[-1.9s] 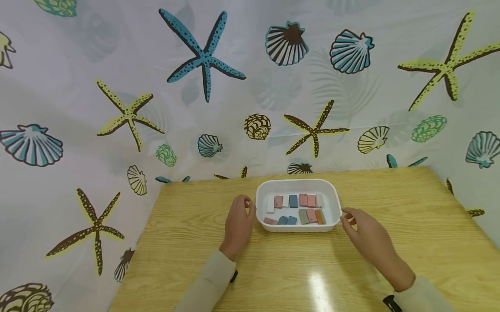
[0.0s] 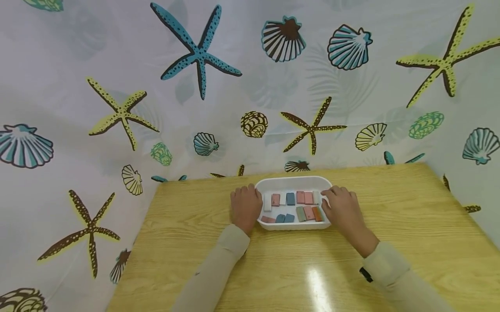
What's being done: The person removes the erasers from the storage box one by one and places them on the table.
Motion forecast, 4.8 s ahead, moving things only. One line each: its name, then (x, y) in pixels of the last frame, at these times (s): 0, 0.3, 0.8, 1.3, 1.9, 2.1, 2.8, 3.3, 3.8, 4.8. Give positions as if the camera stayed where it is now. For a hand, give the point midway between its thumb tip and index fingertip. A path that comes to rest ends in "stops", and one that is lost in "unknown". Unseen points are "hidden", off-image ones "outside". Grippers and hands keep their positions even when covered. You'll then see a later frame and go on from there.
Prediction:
orange eraser: (317, 214) hidden hidden hidden hidden hidden (324, 213) (340, 229) (345, 242) (342, 250)
right hand: (320, 196) (312, 204) (315, 210) (314, 209) (313, 207) (313, 204) (322, 208) (338, 224) (342, 235) (340, 247)

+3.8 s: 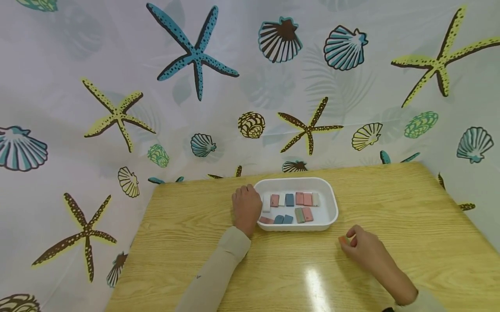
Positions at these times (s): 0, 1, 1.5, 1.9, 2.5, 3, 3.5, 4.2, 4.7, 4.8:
orange eraser: (343, 241) (340, 249) (340, 250) (339, 249) (342, 253) stops
right hand: (340, 234) (338, 247) (340, 248) (337, 240) (321, 210) (313, 204) (312, 203) (312, 199) stops

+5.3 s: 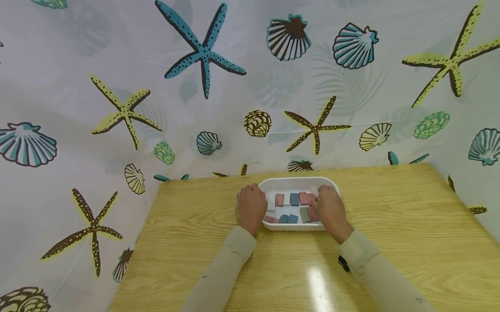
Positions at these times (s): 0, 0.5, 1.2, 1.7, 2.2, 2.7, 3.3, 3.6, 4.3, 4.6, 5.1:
off-white eraser: (315, 192) (310, 194) (326, 207) (349, 228) (360, 242) (360, 250) (357, 253) (353, 253) stops
right hand: (313, 194) (311, 196) (328, 211) (349, 232) (360, 243) (360, 251) (356, 255) (355, 256) (353, 258) (357, 252) (349, 239)

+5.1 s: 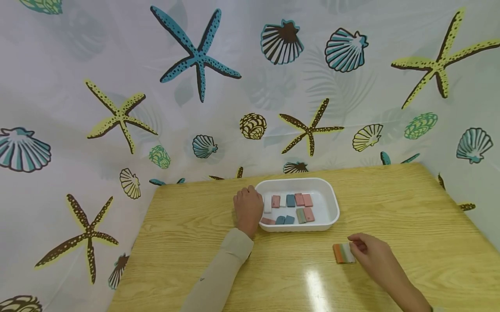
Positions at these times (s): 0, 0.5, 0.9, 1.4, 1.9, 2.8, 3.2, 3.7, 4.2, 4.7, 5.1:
pink eraser: (307, 200) (307, 200) (307, 200) (307, 200) (307, 200) (306, 198) (307, 198) (302, 190) (301, 191) (317, 200) (333, 213)
right hand: (345, 238) (328, 219) (314, 209) (309, 205) (308, 205) (307, 203) (306, 202) (301, 193) (301, 194) (318, 204) (332, 214)

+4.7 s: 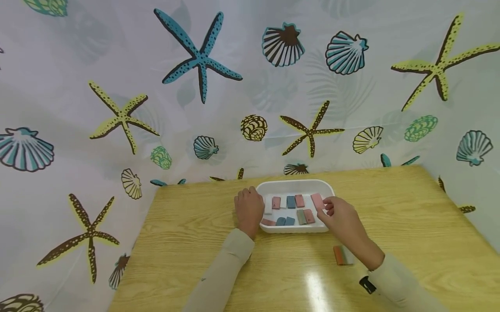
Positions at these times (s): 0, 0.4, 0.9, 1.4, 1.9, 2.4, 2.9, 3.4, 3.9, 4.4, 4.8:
pink eraser: (318, 202) (333, 215) (351, 231) (358, 246) (358, 253) (356, 254) (355, 253) (355, 256) (355, 256) (355, 256) hidden
right hand: (319, 206) (333, 216) (349, 232) (357, 247) (358, 254) (355, 254) (354, 255) (355, 242) (342, 225) (322, 215) (313, 212)

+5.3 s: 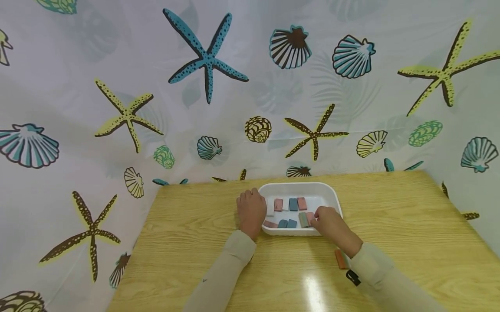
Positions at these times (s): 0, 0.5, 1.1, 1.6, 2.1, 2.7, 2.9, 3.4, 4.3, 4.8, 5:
pink eraser: (310, 219) (310, 218) (310, 218) (310, 214) (306, 207) (312, 212) (314, 217) (324, 231) (361, 249) (367, 255) (366, 255)
right hand: (313, 218) (312, 216) (312, 217) (310, 214) (308, 209) (312, 213) (314, 217) (321, 228) (356, 246) (364, 253) (365, 254)

